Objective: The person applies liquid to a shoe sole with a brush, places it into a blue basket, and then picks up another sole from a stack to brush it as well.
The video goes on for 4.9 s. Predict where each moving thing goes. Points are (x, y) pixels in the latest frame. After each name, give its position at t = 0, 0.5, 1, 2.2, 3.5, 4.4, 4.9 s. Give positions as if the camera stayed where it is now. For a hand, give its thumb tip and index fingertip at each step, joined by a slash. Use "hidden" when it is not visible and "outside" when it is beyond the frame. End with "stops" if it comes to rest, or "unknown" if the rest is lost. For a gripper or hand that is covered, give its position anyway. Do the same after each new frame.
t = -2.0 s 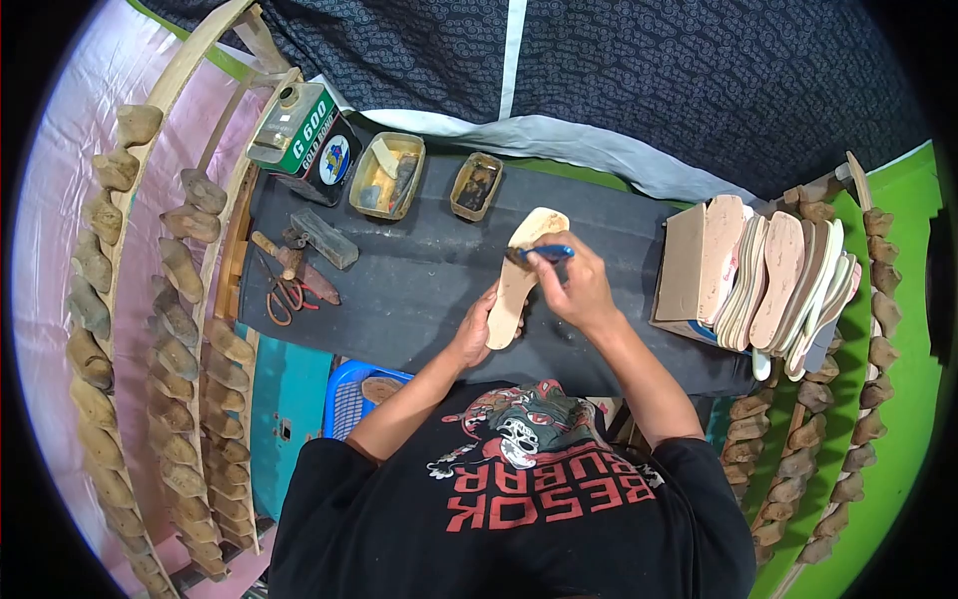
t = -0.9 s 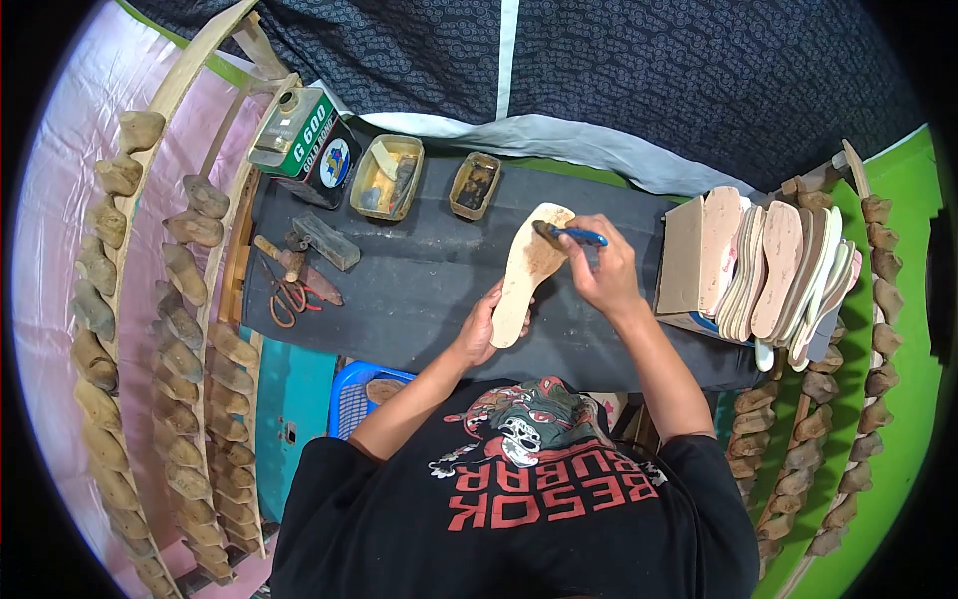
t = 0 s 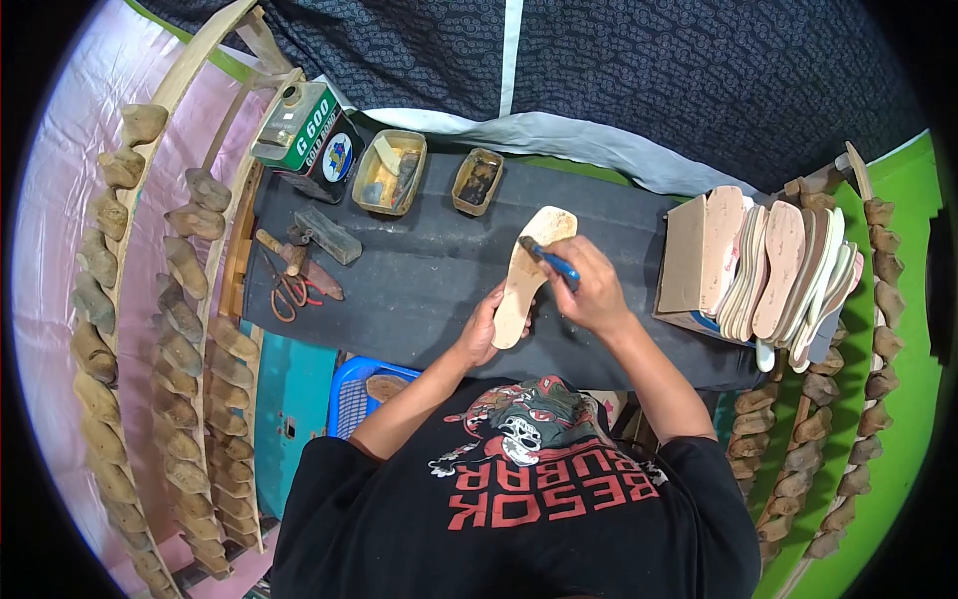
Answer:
tan shoe sole: (525, 276) (529, 277) (527, 275) (534, 276) (453, 271) (482, 232) (490, 219)
blue-handled brush: (549, 259) (560, 240) (571, 239) (593, 211) (499, 160) (530, 197) (524, 241)
left hand: (501, 288)/(523, 276) (502, 290)/(524, 274) (502, 289)/(522, 274) (507, 290)/(519, 265) (433, 296)/(446, 272) (461, 254)/(471, 230) (463, 245)/(478, 219)
right hand: (548, 268)/(553, 253) (557, 248)/(564, 236) (564, 243)/(573, 232) (590, 210)/(597, 207) (496, 159)/(508, 163) (526, 194)/(530, 193) (520, 243)/(525, 232)

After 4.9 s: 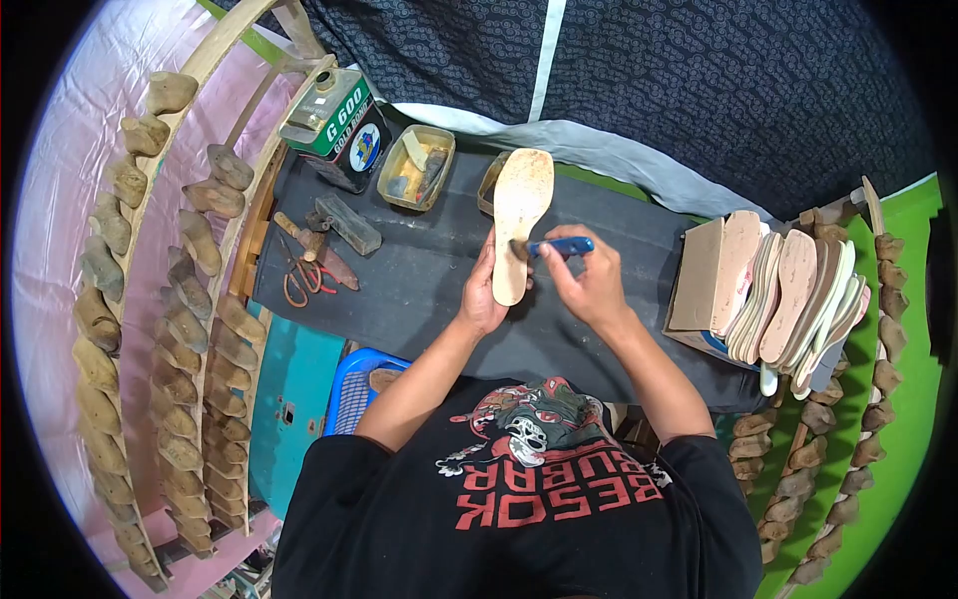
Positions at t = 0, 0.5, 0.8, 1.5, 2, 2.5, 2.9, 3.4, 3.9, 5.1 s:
tan shoe sole: (516, 223) (520, 227) (532, 237) (540, 242) (543, 244) (547, 252) (544, 242) (547, 250) (542, 241) (495, 279)
blue-handled brush: (552, 247) (544, 268) (557, 238) (566, 230) (579, 236) (565, 244) (547, 274) (552, 268) (574, 263) (509, 177)
left hand: (488, 246)/(504, 221) (492, 254)/(505, 224) (501, 264)/(518, 232) (508, 266)/(529, 234) (512, 265)/(532, 234) (511, 270)/(533, 240) (507, 264)/(529, 233) (506, 271)/(532, 241) (507, 266)/(526, 233) (468, 296)/(492, 278)
right hand: (548, 249)/(554, 238) (541, 274)/(545, 261) (553, 245)/(559, 233) (562, 238)/(568, 225) (575, 241)/(580, 230) (561, 251)/(567, 239) (544, 282)/(550, 268) (548, 276)/(555, 262) (571, 270)/(576, 258) (503, 176)/(516, 179)

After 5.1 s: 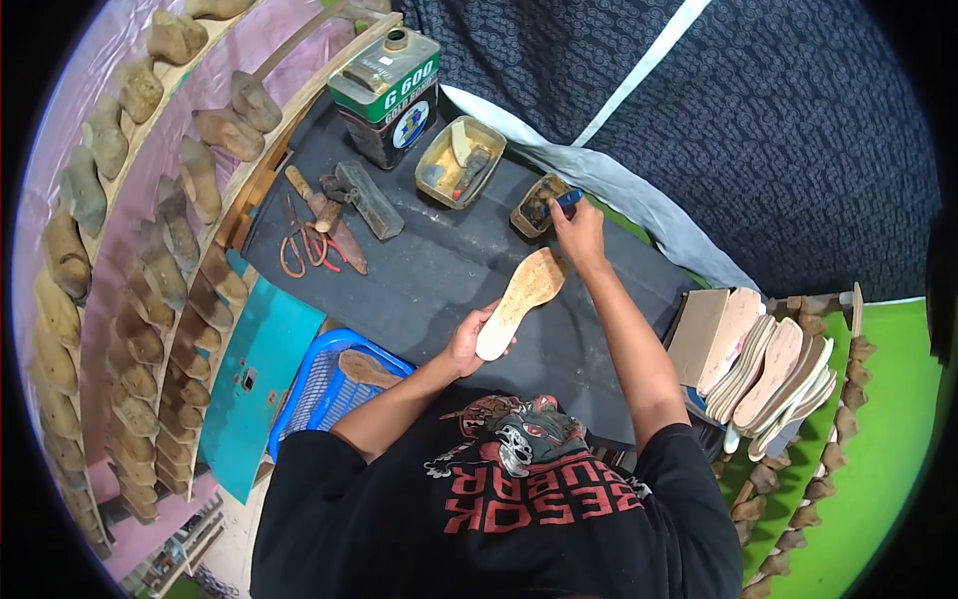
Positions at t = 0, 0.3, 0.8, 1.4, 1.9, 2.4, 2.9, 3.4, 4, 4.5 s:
tan shoe sole: (518, 299) (521, 291) (549, 280) (600, 267) (615, 274) (628, 281) (628, 274) (618, 278) (628, 280) (614, 274)
blue-handled brush: (558, 204) (568, 201) (600, 206) (636, 305) (650, 324) (662, 329) (661, 342) (657, 346) (659, 347) (668, 338)
left hand: (489, 311)/(513, 297) (498, 299)/(521, 291) (529, 291)/(545, 275) (580, 277)/(598, 263) (594, 286)/(614, 272) (606, 296)/(625, 280) (606, 287)/(629, 272) (597, 291)/(619, 276) (606, 296)/(629, 284) (592, 288)/(616, 275)
right hand: (554, 201)/(564, 207) (567, 196)/(573, 203) (599, 199)/(596, 203) (634, 300)/(640, 297) (645, 325)/(653, 318) (654, 332)/(665, 324) (655, 342)/(664, 335) (648, 343)/(660, 338) (651, 343)/(663, 339) (661, 334)/(672, 332)

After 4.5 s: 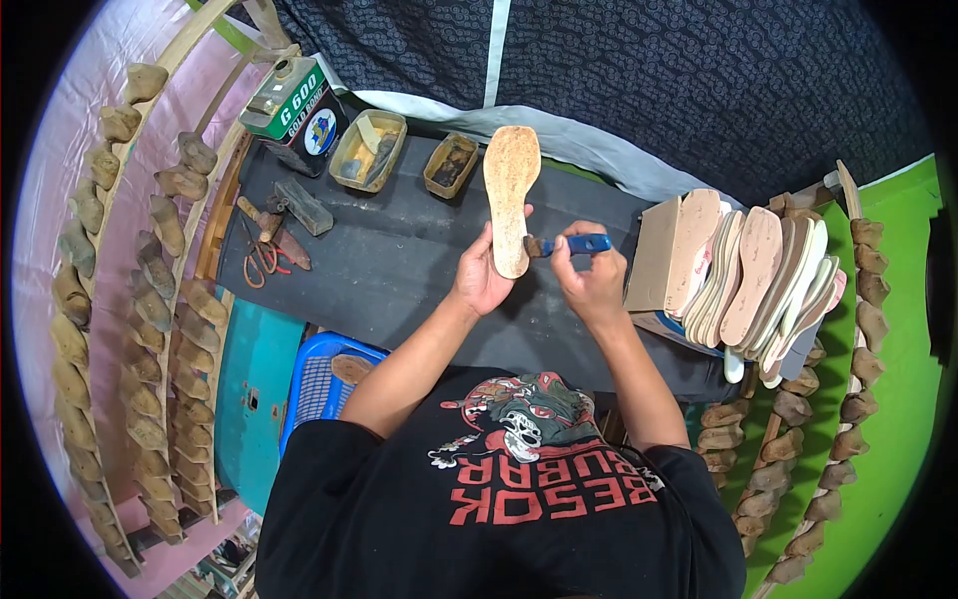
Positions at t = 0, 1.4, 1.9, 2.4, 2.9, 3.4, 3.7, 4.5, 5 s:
tan shoe sole: (509, 201) (521, 201) (531, 204) (535, 207) (537, 211) (527, 206) (517, 212) (483, 207) (434, 259)
blue-handled brush: (567, 244) (568, 231) (565, 248) (584, 237) (581, 262) (570, 287) (558, 288) (541, 240) (475, 160)
left hand: (486, 219)/(515, 203) (498, 219)/(530, 208) (508, 224)/(538, 213) (513, 227)/(538, 215) (515, 231)/(537, 216) (508, 225)/(533, 210) (499, 229)/(525, 215) (461, 222)/(490, 211) (405, 268)/(436, 266)
right hand: (558, 241)/(568, 236) (560, 228)/(569, 222) (555, 247)/(567, 238) (578, 236)/(589, 231) (574, 259)/(585, 254) (566, 286)/(576, 280) (552, 285)/(565, 276) (527, 232)/(539, 223) (465, 165)/(467, 154)

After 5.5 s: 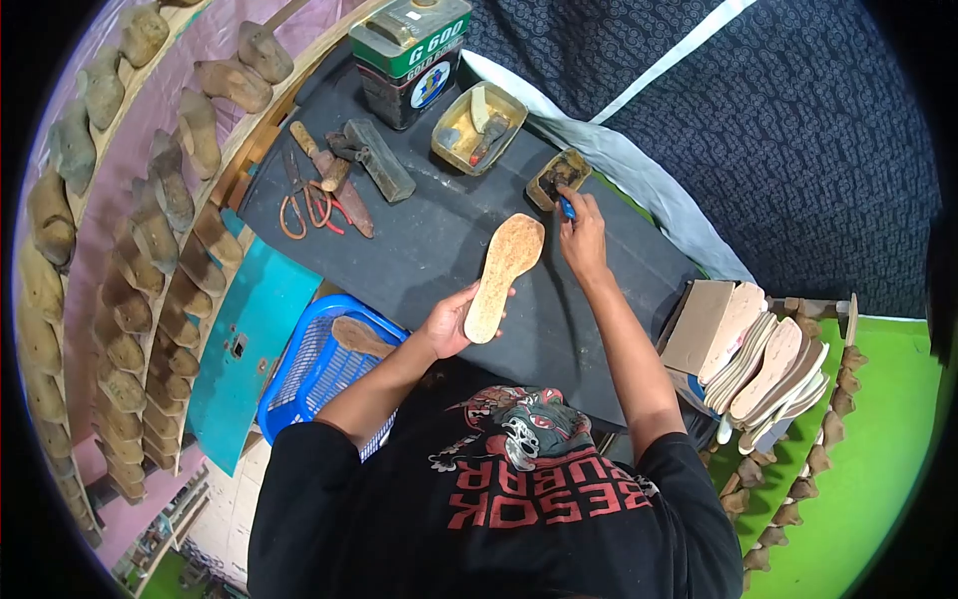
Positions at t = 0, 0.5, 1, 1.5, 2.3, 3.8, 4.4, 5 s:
tan shoe sole: (500, 274) (498, 284) (508, 358) (407, 414) (361, 350) hidden hidden hidden
tan shoe sole: (774, 370) (774, 370) (774, 370) (774, 370) (774, 370) (774, 370) (768, 374) (744, 355)
left hand: (476, 281)/(503, 277) (481, 305)/(498, 282) (505, 388)/(507, 359) (417, 431)/(414, 417) (371, 366)/(366, 358) (530, 366)/(537, 362) (717, 398)/(721, 376) (740, 395)/(746, 372)
right hand: (564, 208)/(564, 189) (590, 237)/(600, 206) (533, 363)/(520, 337) (438, 409)/(424, 401) (381, 359)/(378, 357) (577, 382)/(575, 370) (743, 413)/(768, 412) (737, 408)/(753, 402)

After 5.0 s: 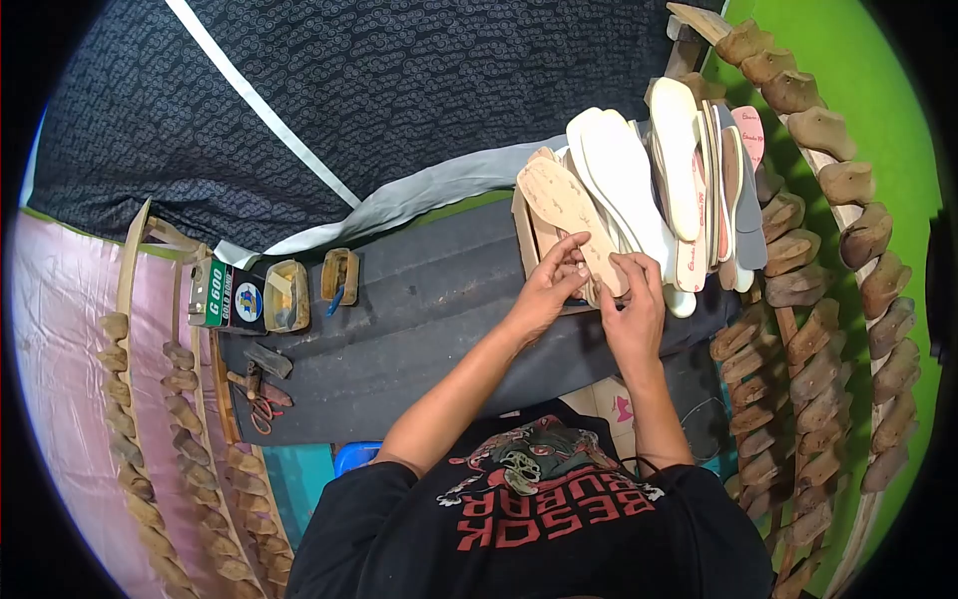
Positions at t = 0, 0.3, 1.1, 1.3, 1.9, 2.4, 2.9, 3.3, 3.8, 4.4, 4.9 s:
blue-handled brush: (337, 297) (337, 297) (337, 297) (337, 297) (337, 297) (335, 291) (341, 281) (343, 279) (352, 270) (354, 268) (369, 282)
tan shoe sole: (576, 222) (574, 222) (426, 338) (409, 353) (379, 365) (364, 366) (367, 361) (362, 356) (362, 356) (362, 352) (386, 347)
left hand: (588, 270)/(585, 238) (583, 270)/(570, 239) (399, 339)/(423, 334) (375, 347)/(411, 343) (346, 358)/(370, 347) (332, 362)/(354, 347) (333, 358)/(358, 343) (328, 353)/(352, 337) (327, 354)/(349, 337) (328, 351)/(348, 333) (348, 346)/(384, 341)
right hand: (607, 284)/(620, 256) (590, 291)/(608, 265) (423, 346)/(430, 323) (404, 357)/(412, 338) (345, 328)/(341, 294) (328, 300)/(325, 290) (331, 284)/(334, 279) (330, 279)/(336, 276) (342, 268)/(347, 270) (344, 264)/(351, 267) (359, 272)/(363, 275)

